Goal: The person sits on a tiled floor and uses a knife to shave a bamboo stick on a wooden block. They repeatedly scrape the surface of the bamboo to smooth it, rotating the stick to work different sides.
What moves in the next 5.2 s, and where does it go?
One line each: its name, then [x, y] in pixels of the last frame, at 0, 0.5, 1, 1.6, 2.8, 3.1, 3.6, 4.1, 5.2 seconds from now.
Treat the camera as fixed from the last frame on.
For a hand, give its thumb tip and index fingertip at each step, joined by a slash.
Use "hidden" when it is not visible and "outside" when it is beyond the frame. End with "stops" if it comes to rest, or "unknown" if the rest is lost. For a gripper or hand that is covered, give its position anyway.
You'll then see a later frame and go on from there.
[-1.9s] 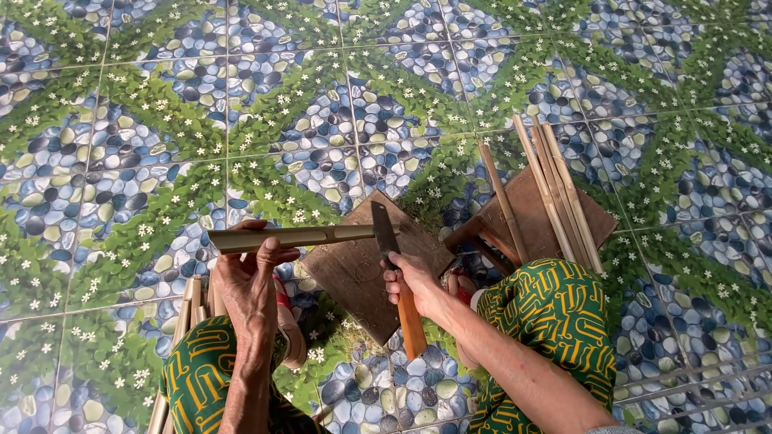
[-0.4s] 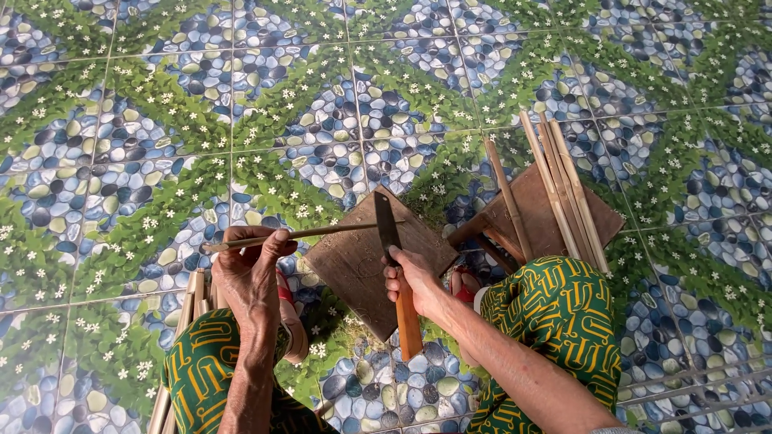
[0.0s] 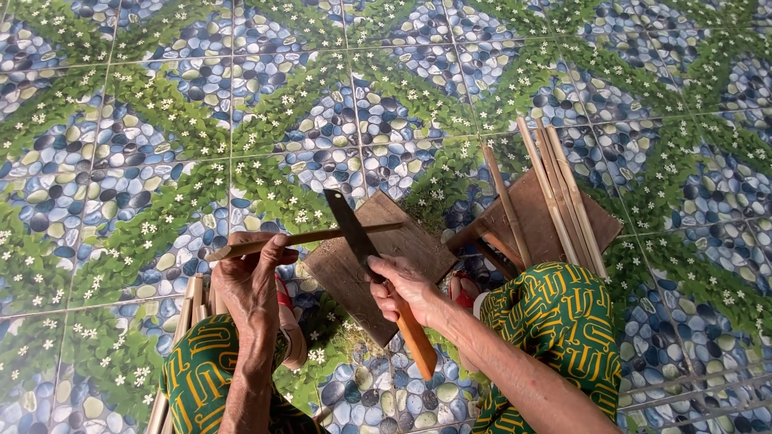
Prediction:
split bamboo stick: [305, 237] [307, 236] [308, 235] [323, 241] [333, 246] [332, 247] [331, 247] [333, 248] [320, 245]
knife with dark blade and orange wooden handle: [382, 280] [382, 276] [381, 272] [379, 257] [381, 260] [382, 263] [384, 263] [377, 263] [431, 260]
left hand: [288, 233]/[279, 243] [289, 231]/[284, 239] [288, 232]/[285, 237] [313, 241]/[306, 239] [323, 251]/[322, 246] [324, 252]/[320, 246] [325, 251]/[321, 249] [332, 254]/[326, 251] [312, 246]/[305, 244]
right hand: [368, 258]/[368, 274] [371, 254]/[369, 265] [368, 252]/[367, 264] [378, 269]/[380, 263] [390, 281]/[389, 273] [391, 277]/[390, 267] [393, 277]/[394, 277] [385, 278]/[386, 280] [422, 262]/[425, 263]

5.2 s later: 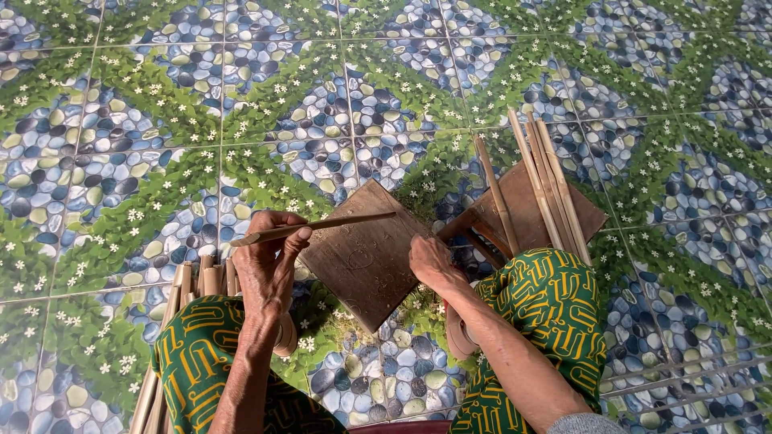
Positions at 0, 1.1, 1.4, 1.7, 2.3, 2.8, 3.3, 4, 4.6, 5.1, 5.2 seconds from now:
split bamboo stick: [314, 225] [307, 219] [310, 219] [311, 220] [304, 223] [296, 224] stops
knife with dark blade and orange wooden handle: [422, 250] [402, 256] [392, 254] [384, 255] [390, 256] [381, 266] [376, 265] [371, 262] [371, 264] [372, 253] [373, 241]
left hand: [306, 225]/[299, 224] [288, 220]/[295, 209] [291, 220]/[299, 212] [293, 222]/[301, 215] [289, 217]/[283, 217] [276, 216]/[276, 217] [282, 218]/[284, 215] stops
right hand: [413, 251]/[416, 252] [393, 235]/[392, 237] [380, 234]/[380, 238] [370, 233]/[372, 240] [375, 234]/[380, 241] [368, 242]/[370, 248] [359, 242]/[365, 250] [355, 238]/[362, 246] [356, 240]/[360, 246] [358, 231]/[362, 239] [361, 228]/[362, 239]

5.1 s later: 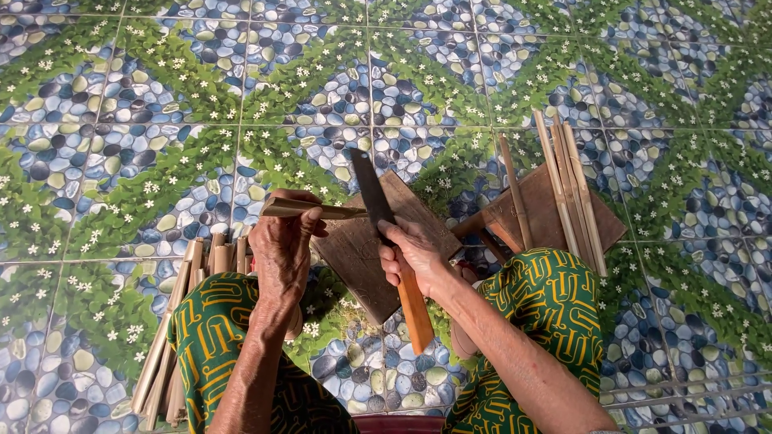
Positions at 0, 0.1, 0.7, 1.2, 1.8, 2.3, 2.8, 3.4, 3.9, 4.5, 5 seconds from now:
knife with dark blade and orange wooden handle: [392, 248] [395, 236] [397, 241] [379, 236] [391, 241] [399, 263] [396, 267] [400, 264] [407, 265] [402, 263] [389, 265]
right hand: [381, 224]/[383, 233] [384, 221]/[384, 233] [389, 235]/[390, 233] [383, 259]/[381, 239] [396, 258]/[392, 233] [386, 237]/[382, 251] [384, 235]/[382, 251] [388, 234]/[385, 250] [396, 238]/[399, 254] [392, 237]/[393, 253] [378, 236]/[380, 257]

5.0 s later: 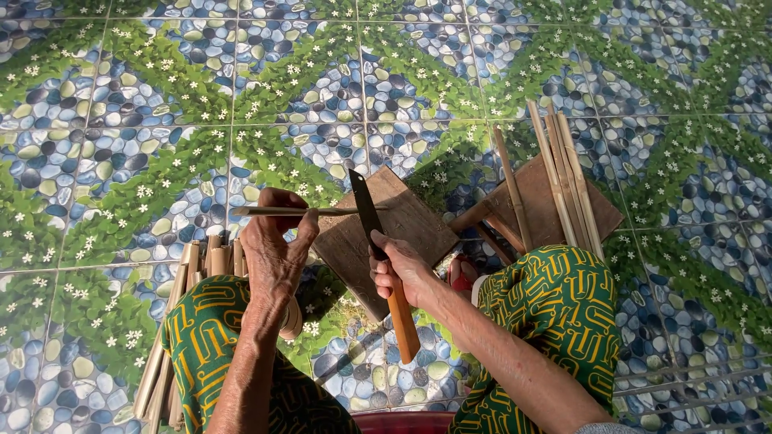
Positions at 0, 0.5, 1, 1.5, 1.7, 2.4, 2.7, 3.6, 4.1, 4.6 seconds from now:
split bamboo stick: [309, 211] [310, 213] [273, 198] [315, 190] [321, 191] [323, 199] [300, 204] [285, 222] [354, 278] [387, 252]
knife with dark blade and orange wooden handle: [384, 262] [373, 257] [431, 219] [460, 202] [471, 201] [451, 202] [434, 212] [436, 214] [460, 201] [465, 196]
left hand: [317, 208]/[300, 204] [321, 208]/[304, 205] [257, 195]/[259, 192] [259, 198]/[269, 194] [266, 197]/[275, 189] [293, 198]/[300, 191] [318, 204]/[324, 194] [352, 209]/[348, 204] [378, 245]/[402, 221] [393, 267]/[403, 253]
right hand: [371, 232]/[375, 254] [361, 238]/[364, 254] [420, 201]/[409, 205] [447, 193]/[440, 222] [460, 187]/[450, 225] [424, 204]/[409, 219] [421, 200]/[402, 198] [430, 192]/[420, 201] [454, 173]/[441, 184] [445, 174]/[441, 189]

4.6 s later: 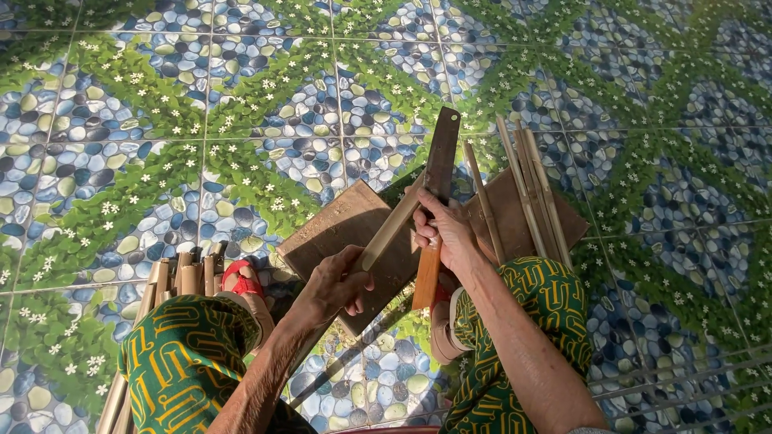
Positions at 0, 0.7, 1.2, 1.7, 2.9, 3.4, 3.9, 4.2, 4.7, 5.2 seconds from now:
split bamboo stick: [359, 265] [340, 225] [332, 216] [334, 220] [312, 222] [310, 226] [304, 225] stops
knife with dark blade and orange wooden handle: [435, 209] [405, 217] [393, 258] [388, 256] [450, 216] [446, 220] [404, 243] [410, 239] [457, 216] [427, 226]
left hand: [366, 280]/[376, 266] [348, 234]/[346, 223] [336, 228]/[331, 222] [337, 232]/[337, 225] [318, 228]/[315, 225] [322, 231]/[317, 227] [323, 228]/[316, 230] [324, 226]/[315, 229] [308, 224]/[304, 229] [317, 225]/[311, 231]
right hand: [416, 188]/[413, 202] [402, 211]/[390, 207] [380, 231]/[367, 218] [377, 235]/[371, 207] [445, 192]/[459, 154] [440, 193]/[447, 162] [392, 220]/[381, 195] [400, 219]/[384, 205] [451, 189]/[436, 190] [420, 202]/[404, 208]

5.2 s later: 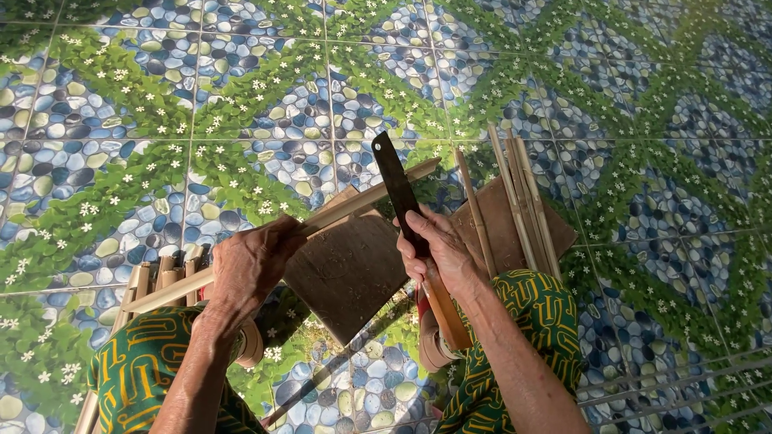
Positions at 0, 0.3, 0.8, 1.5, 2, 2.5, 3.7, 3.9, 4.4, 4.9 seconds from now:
split bamboo stick: [286, 234] [276, 243] [284, 231] [309, 230] [306, 237] [295, 237] [304, 237] [304, 236] [301, 235] [290, 238]
knife with dark blade and orange wooden handle: [417, 240] [436, 230] [427, 238] [363, 279] [394, 257] [421, 233] [411, 241] [419, 233] [426, 230] [481, 215]
left hand: [304, 237]/[298, 243] [300, 242]/[292, 248] [291, 231]/[300, 215] [309, 250]/[307, 233] [305, 250]/[309, 233] [301, 251]/[299, 224] [305, 253]/[304, 237] [304, 252]/[305, 234] [301, 254]/[302, 235] [285, 257]/[288, 235]
right hand: [410, 215]/[394, 221] [428, 204]/[413, 205] [426, 202]/[408, 234] [350, 256]/[343, 224] [383, 232]/[372, 207] [414, 206]/[402, 195] [406, 215]/[385, 201] [416, 208]/[397, 194] [422, 210]/[416, 183] [481, 186]/[476, 169]

